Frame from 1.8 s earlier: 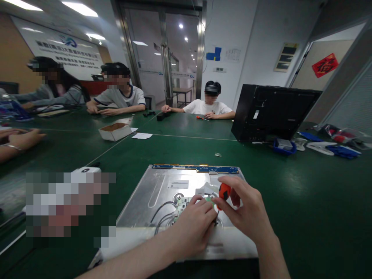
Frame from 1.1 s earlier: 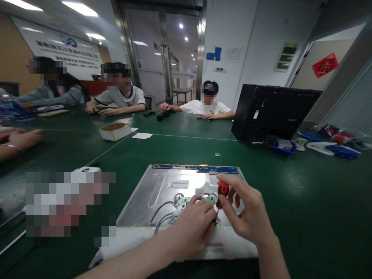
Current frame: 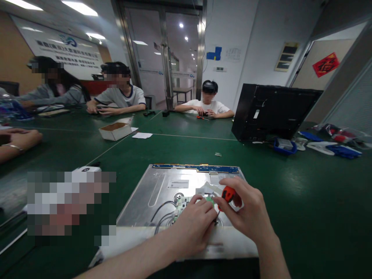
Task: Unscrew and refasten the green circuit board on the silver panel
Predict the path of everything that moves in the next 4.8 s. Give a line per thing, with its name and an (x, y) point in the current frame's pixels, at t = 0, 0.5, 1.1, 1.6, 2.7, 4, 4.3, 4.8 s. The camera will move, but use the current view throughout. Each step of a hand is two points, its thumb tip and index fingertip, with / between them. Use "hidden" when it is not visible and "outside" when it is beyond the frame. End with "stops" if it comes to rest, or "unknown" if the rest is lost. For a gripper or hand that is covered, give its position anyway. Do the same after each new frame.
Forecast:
right hand: (219, 198)/(219, 187) (219, 197)/(218, 183) (216, 197)/(214, 179) (218, 197)/(215, 178) (222, 197)/(217, 178) (218, 198)/(218, 184) stops

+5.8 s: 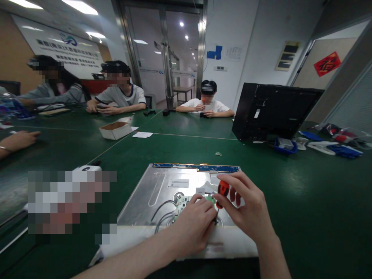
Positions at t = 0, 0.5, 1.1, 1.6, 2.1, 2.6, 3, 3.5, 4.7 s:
right hand: (219, 196)/(217, 180) (220, 195)/(215, 180) (221, 195)/(225, 182) (222, 197)/(219, 183) (226, 195)/(219, 182) (225, 197)/(224, 182) (223, 198)/(220, 185) (226, 196)/(220, 182) (220, 197)/(226, 184)

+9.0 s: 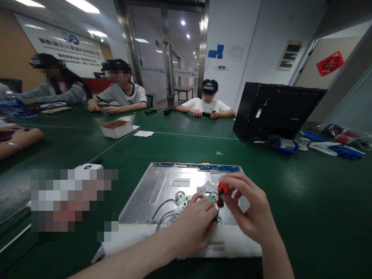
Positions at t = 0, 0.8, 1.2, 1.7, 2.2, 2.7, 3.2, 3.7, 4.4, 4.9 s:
right hand: (226, 197)/(220, 186) (224, 199)/(223, 184) (227, 199)/(222, 185) (225, 199)/(229, 185) (225, 201)/(225, 187) (228, 196)/(218, 179) (226, 197)/(219, 177) (225, 198)/(215, 179) stops

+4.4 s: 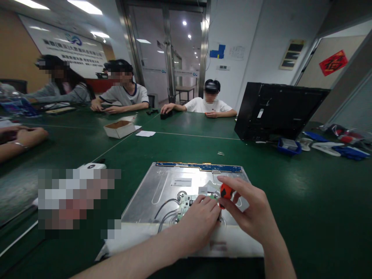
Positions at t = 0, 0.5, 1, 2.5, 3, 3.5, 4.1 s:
orange and black screwdriver: (224, 199) (224, 200) (225, 199) (225, 199) (255, 203) (225, 197) (240, 198)
silver panel with green circuit board: (191, 205) (191, 205) (191, 205) (191, 205) (191, 205) (194, 207) (217, 211)
left hand: (218, 222)/(220, 214) (217, 221)/(221, 215) (218, 222)/(222, 214) (218, 223)/(220, 215) (218, 225)/(219, 206) (141, 212)/(143, 193) (164, 255)/(165, 207)
right hand: (223, 200)/(217, 179) (225, 200)/(218, 178) (226, 199)/(219, 178) (227, 199)/(219, 178) (256, 193)/(260, 170) (221, 194)/(222, 198) (235, 195)/(236, 199)

